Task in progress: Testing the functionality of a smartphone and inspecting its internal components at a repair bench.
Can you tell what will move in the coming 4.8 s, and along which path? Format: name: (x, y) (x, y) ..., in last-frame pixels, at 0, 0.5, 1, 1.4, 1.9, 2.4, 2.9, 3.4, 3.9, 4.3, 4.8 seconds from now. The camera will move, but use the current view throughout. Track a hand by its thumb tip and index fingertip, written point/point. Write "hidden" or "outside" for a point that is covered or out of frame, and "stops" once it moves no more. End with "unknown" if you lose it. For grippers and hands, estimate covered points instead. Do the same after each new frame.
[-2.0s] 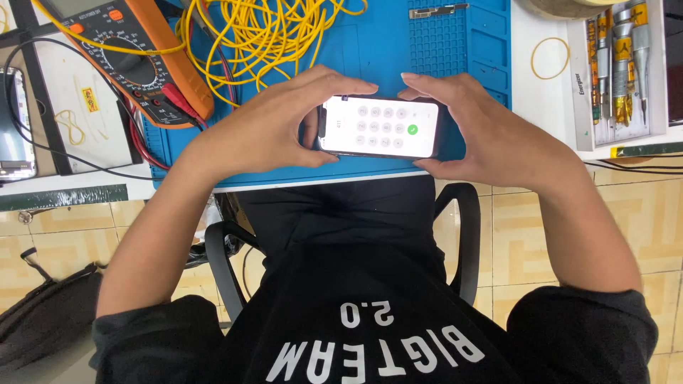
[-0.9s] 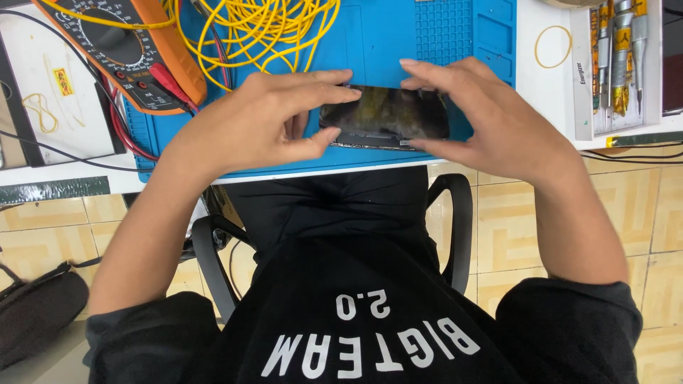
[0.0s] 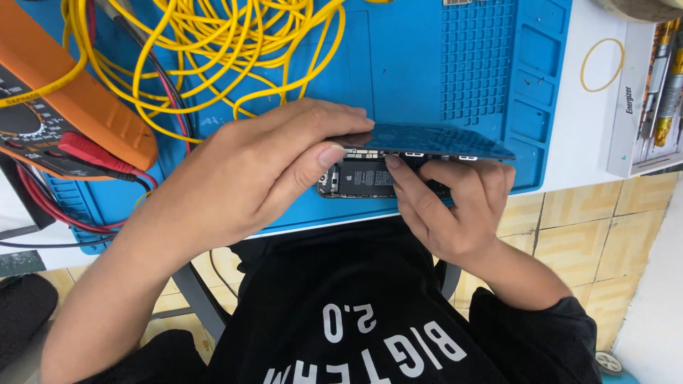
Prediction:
right hand: (407, 180)/(393, 161) (398, 177)/(393, 164) (396, 170)/(391, 161) (398, 170)/(392, 163) (377, 217)/(383, 188) (378, 217)/(391, 190) (373, 214)/(391, 187) (392, 194)/(382, 158) (393, 188)/(383, 155) (377, 214)/(373, 161) (362, 226)/(359, 187)

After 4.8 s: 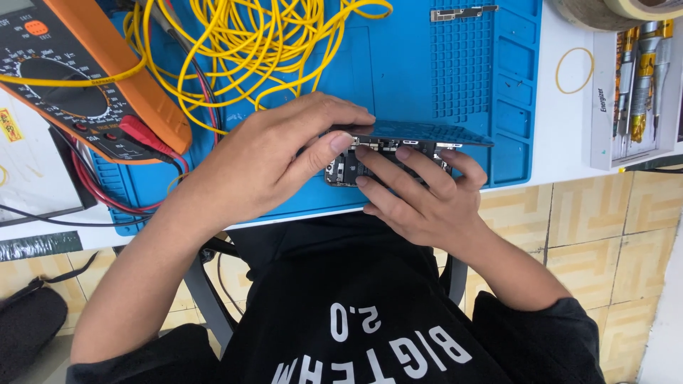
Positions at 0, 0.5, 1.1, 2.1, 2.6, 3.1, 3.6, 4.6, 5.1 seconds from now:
black smartphone: (393, 155) (399, 160) (397, 164) (386, 169) (368, 209) (362, 207) (366, 213) (355, 198) (356, 196)
left hand: (345, 141)/(368, 119) (353, 158)/(375, 131) (346, 197)/(395, 138) (282, 130)/(415, 74) (274, 165)/(430, 159) (293, 174)/(395, 101) (299, 187)/(402, 111) (287, 155)/(387, 100) (288, 152)/(388, 100)
right hand: (365, 211)/(362, 175) (390, 247)/(401, 224) (422, 206)/(433, 135) (366, 213)/(455, 201) (344, 256)/(399, 240) (380, 271)/(425, 250) (390, 270)/(431, 255) (386, 269)/(425, 253) (384, 264)/(424, 249)

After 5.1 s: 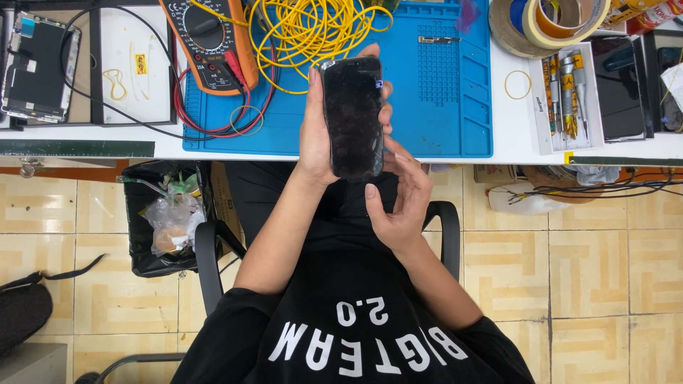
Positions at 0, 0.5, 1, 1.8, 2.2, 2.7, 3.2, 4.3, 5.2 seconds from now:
left hand: (315, 70)/(378, 51) (315, 68)/(378, 51) (310, 70)/(372, 50) (314, 71)/(374, 50) (311, 60)/(387, 75) (310, 58)/(391, 77) (313, 57)/(393, 76) (318, 69)/(375, 48) (318, 70)/(375, 49)
right hand: (370, 184)/(398, 157) outside/(520, 329) outside outside (516, 84)/(489, 111) (476, 78)/(463, 74) (459, 79)/(447, 126) (518, 54)/(594, 29) (499, 64)/(529, 33)

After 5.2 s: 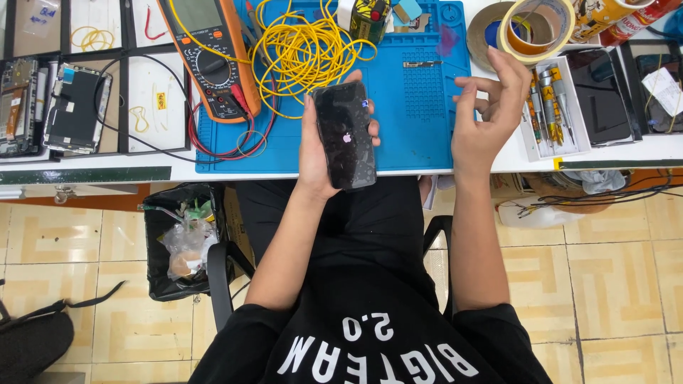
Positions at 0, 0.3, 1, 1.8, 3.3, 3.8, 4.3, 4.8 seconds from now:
black smartphone: (346, 135) (345, 136) (346, 135) (345, 135) (352, 117) (351, 116) (318, 48) (315, 13)
yellow-black UV lamp with white switch box: (364, 17) (364, 17) (364, 17) (364, 17) (364, 17) (364, 17) (370, 14) outside
left hand: (310, 96)/(360, 75) (310, 95)/(359, 74) (310, 95)/(359, 75) (309, 94)/(359, 74) (320, 73)/(355, 56) (317, 74)/(354, 58) outside outside
right hand: (472, 80)/(491, 52) (474, 80)/(490, 51) (469, 81)/(485, 54) (463, 81)/(471, 58) (411, 99)/(403, 90) (432, 77)/(428, 56) (361, 16)/outside outside

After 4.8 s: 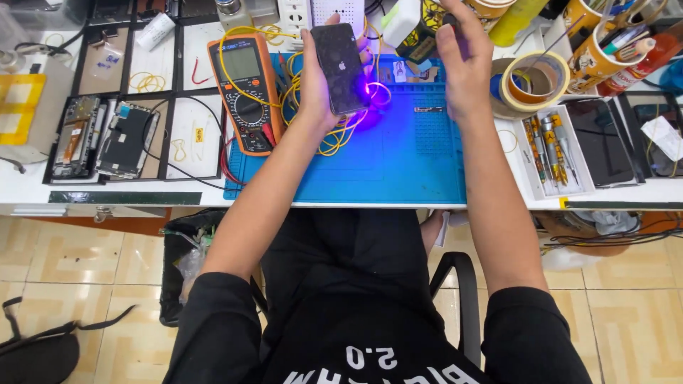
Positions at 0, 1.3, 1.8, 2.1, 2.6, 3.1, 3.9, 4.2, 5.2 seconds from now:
black smartphone: (340, 68) (359, 74) (364, 78) (364, 77) (333, 56) (325, 56) stops
yellow-black UV lamp with white switch box: (416, 28) (422, 29) (419, 28) (422, 31) (398, 42) (417, 34) (410, 44) (412, 44) (381, 61)
left hand: (304, 29)/(338, 16) (338, 24)/(377, 12) (349, 31)/(391, 36) (347, 30)/(384, 19) (299, 15)/(360, 23) (285, 18)/(338, 15) (291, 22)/(346, 21) (293, 21)/(348, 20) (287, 22)/(344, 30)
right hand: (444, 28)/outside (455, 34)/outside (451, 36)/(443, 3) (455, 34)/(444, 4) (429, 41)/(420, 15) (444, 29)/outside (414, 47)/(439, 1) (412, 47)/(430, 12) (375, 78)/(382, 46)

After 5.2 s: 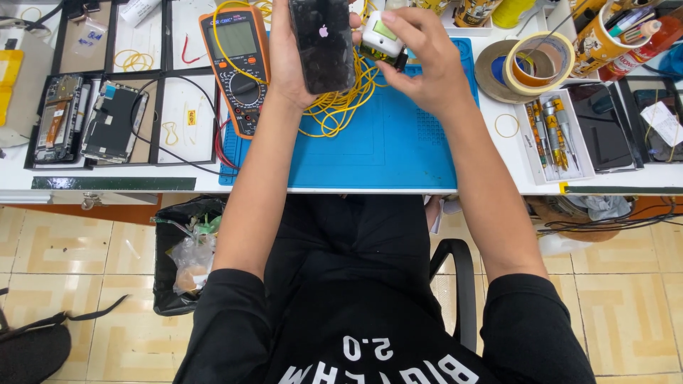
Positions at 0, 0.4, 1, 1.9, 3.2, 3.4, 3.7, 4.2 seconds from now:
black smartphone: (323, 36) (321, 36) (322, 35) (322, 36) (327, 41) (327, 41) (328, 42) (328, 51)
yellow-black UV lamp with white switch box: (384, 38) (395, 32) (425, 28) (410, 39) (401, 44) (400, 46) stops
right hand: (377, 58)/(387, 21) (382, 53)/(409, 8) (406, 36)/outside (419, 20)/(399, 3) (402, 42)/(394, 4) (398, 46)/(386, 10) (389, 64)/(391, 5) (393, 54)/(387, 7)

